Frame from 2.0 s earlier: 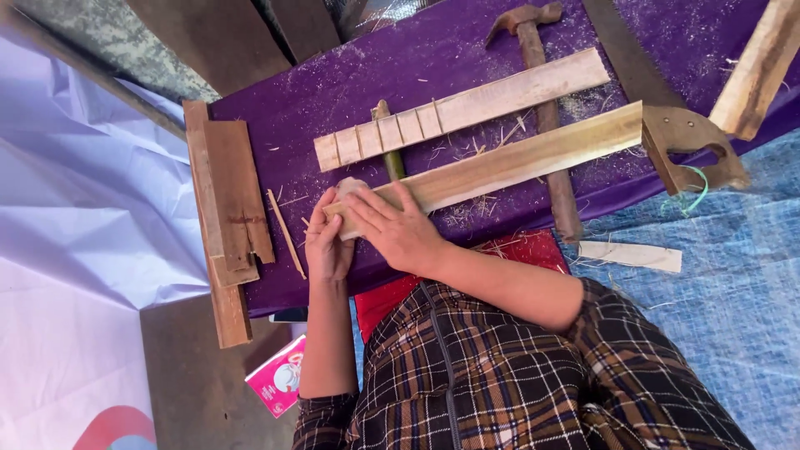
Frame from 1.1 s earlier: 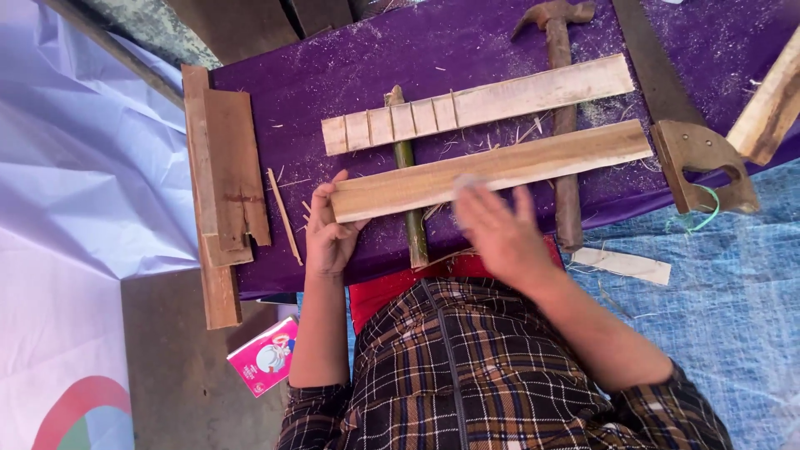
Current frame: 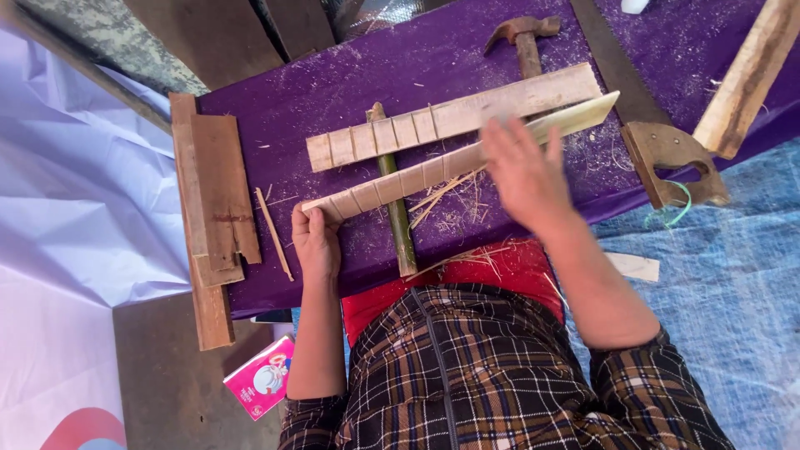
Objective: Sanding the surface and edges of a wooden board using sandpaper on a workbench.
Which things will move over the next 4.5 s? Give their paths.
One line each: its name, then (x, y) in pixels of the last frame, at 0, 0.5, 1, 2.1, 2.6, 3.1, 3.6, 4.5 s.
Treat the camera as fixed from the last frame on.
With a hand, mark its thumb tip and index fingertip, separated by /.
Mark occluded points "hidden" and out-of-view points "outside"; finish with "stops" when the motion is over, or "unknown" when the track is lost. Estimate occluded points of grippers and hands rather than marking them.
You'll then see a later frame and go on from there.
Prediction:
small piece of sandpaper: (498, 117) (597, 90) (553, 131) (488, 137) (621, 87) (472, 124) (595, 80) (630, 61)
left hand: (311, 209)/(316, 207) (323, 207)/(322, 204) (317, 201)/(316, 193) (321, 209)/(303, 186) (313, 201)/(307, 191) (309, 203)/(309, 203) (312, 200)/(321, 198) (341, 218)/(338, 204)
right hand: (485, 161)/(479, 133) (566, 128)/(573, 96) (538, 165)/(532, 144) (476, 186)/(468, 160) (589, 128)/(599, 92) (465, 175)/(452, 141) (569, 117)/(579, 85) (604, 98)/(611, 69)

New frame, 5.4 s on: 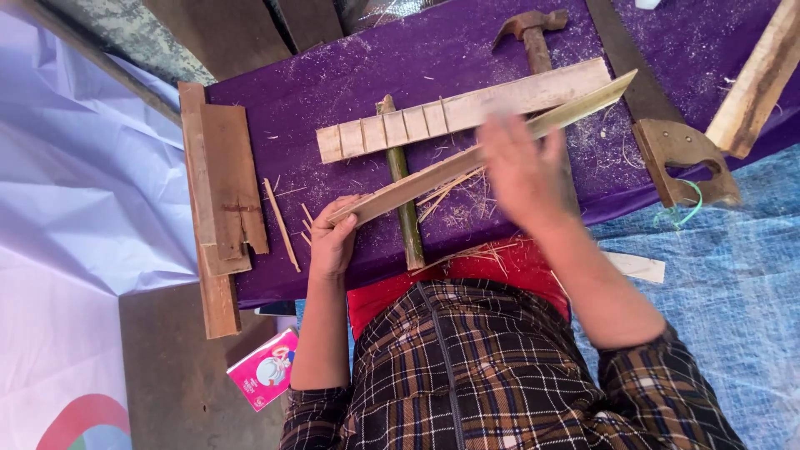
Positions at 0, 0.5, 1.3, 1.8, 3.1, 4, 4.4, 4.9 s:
long tan wooden board with grooves on one side: (472, 157) (480, 155) (481, 155) (485, 145) (459, 161) (466, 165) stops
small piece of sandpaper: (498, 112) (523, 106) (619, 71) (443, 131) (437, 185) (618, 81) (622, 106) (607, 90)
left hand: (354, 216)/(354, 200) (361, 219)/(361, 200) (367, 222)/(373, 202) (359, 222)/(364, 197) (334, 219)/(336, 178) (352, 226)/(344, 189) (345, 224)/(335, 185) (347, 228)/(356, 210)
right hand: (487, 154)/(480, 125) (509, 143)/(503, 113) (592, 119)/(594, 84) (446, 175)/(423, 150) (430, 230)/(421, 205) (585, 120)/(601, 80) (599, 137)/(625, 111) (577, 130)/(595, 97)

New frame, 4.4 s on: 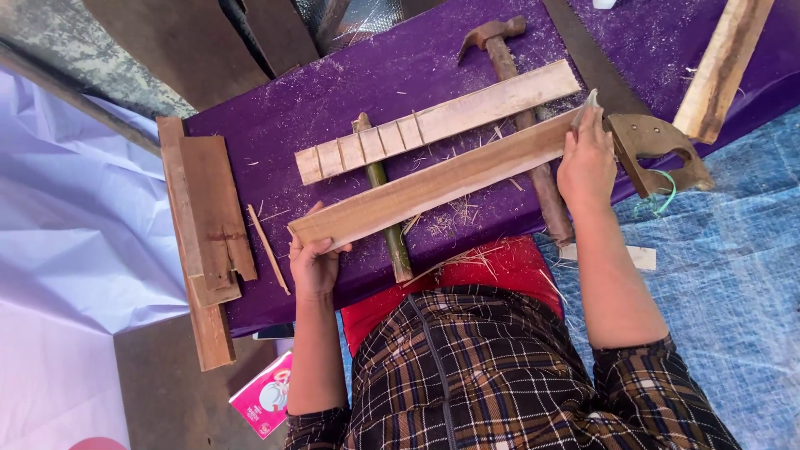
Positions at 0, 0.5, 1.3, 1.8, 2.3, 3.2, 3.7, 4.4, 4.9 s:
long tan wooden board with grooves on one side: (444, 181) (442, 178) (453, 183) (458, 185) (470, 188) (455, 188) (453, 188) (444, 173) (445, 174)
small piece of sandpaper: (588, 105) (567, 92) (473, 156) (429, 152) (627, 95) (613, 95) (618, 139) (584, 108) (583, 114)
left hand: (330, 244)/(318, 206) (332, 247)/(340, 229) (332, 244)/(302, 201) (334, 244)/(322, 214) (338, 249)/(324, 221) (335, 242)/(323, 214) (333, 236)/(321, 210) (333, 230)/(322, 208) (326, 225)/(322, 205)
right hand: (569, 136)/(591, 109) (543, 133)/(557, 100) (477, 201)/(471, 180) (439, 195)/(416, 165) (612, 127)/(616, 102) (596, 134)/(606, 102) (614, 171)/(620, 148) (565, 140)/(572, 115) (571, 140)/(577, 123)

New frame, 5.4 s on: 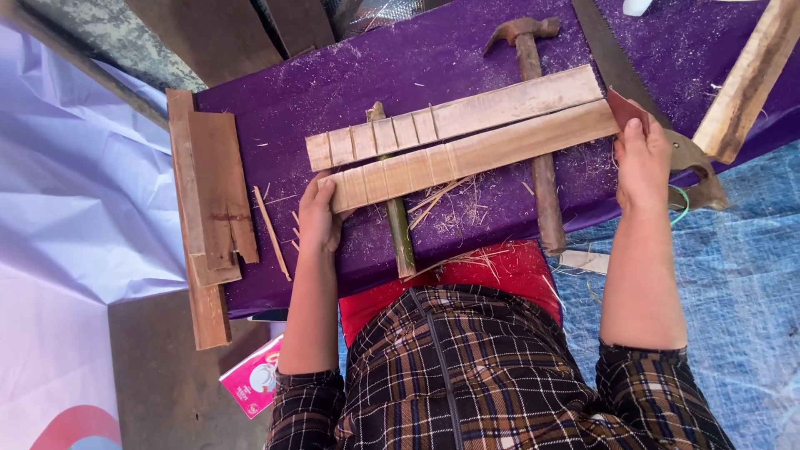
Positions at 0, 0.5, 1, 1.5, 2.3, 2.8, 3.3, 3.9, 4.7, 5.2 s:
long tan wooden board with grooves on one side: (474, 154) (466, 158) (471, 157) (468, 156) (468, 165) (468, 166) (467, 161) (471, 166) (478, 173) (457, 190)
small piece of sandpaper: (625, 110) (525, 137) (567, 119) (607, 112) (485, 159) (537, 147) (604, 110) (631, 90) (608, 128) (592, 161)
left hand: (331, 182)/(334, 173) (326, 184)/(321, 171) (327, 184)/(324, 170) (329, 183)/(328, 169) (325, 188)/(327, 174) (323, 191)/(325, 176) (342, 202)/(333, 186) (348, 217)/(340, 200) (334, 205)/(330, 185) (335, 212)/(311, 184)
right hand: (634, 119)/(632, 104) (513, 176)/(512, 157) (541, 158)/(545, 134) (579, 145)/(590, 113) (484, 202)/(474, 177) (530, 184)/(528, 161) (575, 146)/(579, 118) (609, 130)/(617, 96) (585, 167)/(595, 135) (578, 190)/(576, 174)

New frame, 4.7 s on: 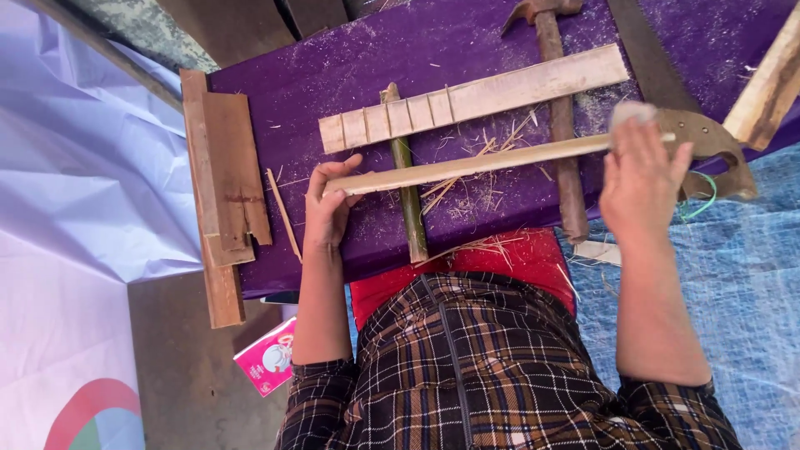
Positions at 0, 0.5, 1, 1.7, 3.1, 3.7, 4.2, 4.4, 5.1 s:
long tan wooden board with grooves on one side: (494, 161) (471, 178) (492, 158) (471, 149) (481, 137) (479, 139) (481, 141) (483, 138) (483, 145)
small piece of sandpaper: (632, 116) (613, 151) (469, 144) (613, 104) (650, 97) (456, 146) (609, 107) (443, 148) (514, 117)
left hand: (347, 191)/(343, 170) (348, 198)/(323, 169) (345, 191)/(320, 144) (342, 185)/(323, 156) (351, 175)/(345, 156) (349, 176)/(339, 154) (353, 179)/(336, 152) (352, 180)/(336, 153) (352, 182)/(340, 158)
right hand: (606, 157)/(618, 123) (597, 181)/(595, 164) (466, 191)/(458, 165) (595, 145)/(592, 118) (658, 107)/(661, 82) (453, 188)/(443, 163) (447, 195)/(433, 173) (444, 193)/(432, 171) (503, 163)/(498, 139)

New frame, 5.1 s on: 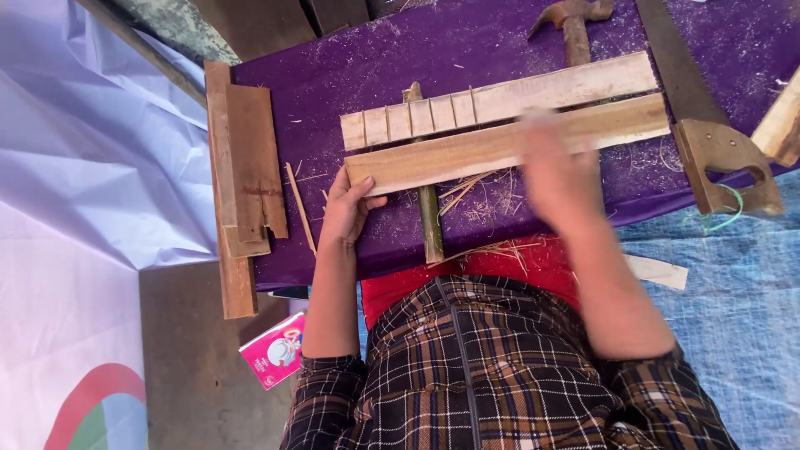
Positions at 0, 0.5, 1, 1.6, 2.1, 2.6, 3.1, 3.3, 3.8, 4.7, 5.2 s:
long tan wooden board with grooves on one side: (505, 148) (503, 144) (500, 145) (505, 146) (503, 150) (505, 148) (517, 168) (512, 159) (510, 99) (500, 100) (500, 100)
small piece of sandpaper: (539, 120) (492, 153) (488, 155) (441, 160) (544, 119) (441, 156) (704, 112) (704, 97) (672, 17) (647, 31) (640, 27)
left hand: (371, 180)/(360, 155) (370, 178)/(359, 155) (368, 178)/(356, 154) (365, 176)/(360, 157) (361, 173)/(372, 161) (362, 170)/(374, 167) (354, 167)/(367, 165) (347, 168)/(356, 164) (349, 121)/(330, 112) (343, 116)/(339, 104) (341, 105)/(338, 106)
right hand: (526, 166)/(522, 142) (490, 197)/(479, 170) (484, 200)/(477, 172) (438, 204)/(428, 179) (528, 153)/(525, 147) (463, 194)/(430, 161) (716, 125)/(709, 110) (718, 108)/(718, 86) (684, 19)/(673, 7) (650, 33)/(648, 22) (646, 32)/(666, 47)

